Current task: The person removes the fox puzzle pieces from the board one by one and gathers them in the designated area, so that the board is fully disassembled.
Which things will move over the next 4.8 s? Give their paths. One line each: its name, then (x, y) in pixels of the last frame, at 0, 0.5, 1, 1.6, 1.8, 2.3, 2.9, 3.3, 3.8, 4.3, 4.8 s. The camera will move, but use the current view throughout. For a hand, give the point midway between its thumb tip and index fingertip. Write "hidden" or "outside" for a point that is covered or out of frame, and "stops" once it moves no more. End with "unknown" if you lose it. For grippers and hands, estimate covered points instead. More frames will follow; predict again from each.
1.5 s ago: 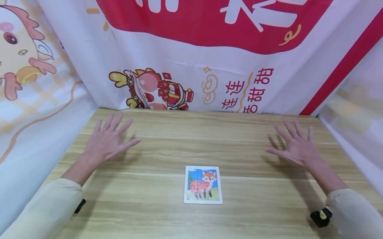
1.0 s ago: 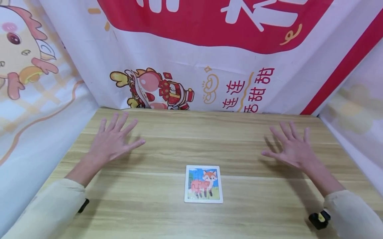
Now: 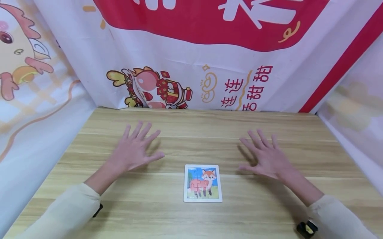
left hand: (159, 142) (177, 156) (185, 170) (187, 174) stops
right hand: (237, 152) (223, 163) (209, 182) (203, 189) (203, 189) (203, 189) (206, 188) stops

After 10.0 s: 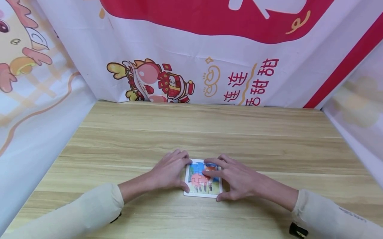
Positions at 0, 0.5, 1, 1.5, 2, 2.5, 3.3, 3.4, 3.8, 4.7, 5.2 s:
left hand: (189, 176) (189, 176) (189, 176) (190, 175) (190, 174) (191, 170) (191, 170) (191, 170) (191, 171) (191, 169) (191, 167)

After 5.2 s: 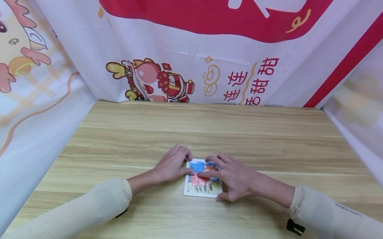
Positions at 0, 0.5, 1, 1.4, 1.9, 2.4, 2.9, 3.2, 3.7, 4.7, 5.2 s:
blue and green puzzle piece: (194, 166) (194, 166) (187, 147) (180, 131) (178, 128) stops
left hand: (190, 167) (190, 165) (183, 144) (176, 129) (174, 125) (175, 124) (175, 125) (179, 126) (194, 146) (200, 166) (199, 166)

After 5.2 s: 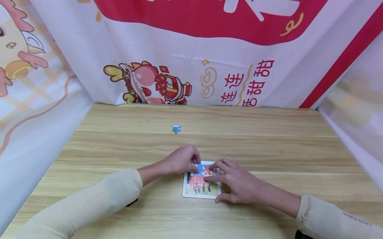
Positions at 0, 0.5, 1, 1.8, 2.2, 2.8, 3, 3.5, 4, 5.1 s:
blue puzzle piece with fox ear: (201, 168) (202, 168) (202, 167) (198, 145) (195, 137) (195, 130) stops
left hand: (197, 167) (197, 167) (197, 165) (193, 142) (189, 135) (190, 128) (190, 127) (191, 126) (191, 127) (194, 153)
right hand: (205, 189) (205, 189) (205, 188) (205, 188) (206, 189) (207, 190) (206, 190) (206, 190) (206, 190) (208, 178)

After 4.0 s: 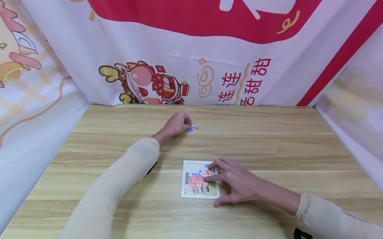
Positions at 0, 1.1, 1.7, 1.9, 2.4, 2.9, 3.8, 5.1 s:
corner puzzle piece with fox head: (209, 170) (209, 170) (209, 170) (209, 170) (209, 170) (210, 169) (212, 166) (217, 139)
left hand: (188, 127) (191, 153) (195, 178) stops
right hand: (204, 191) (206, 179) (205, 169) (205, 169) (205, 169) (205, 168) (207, 165) (214, 135)

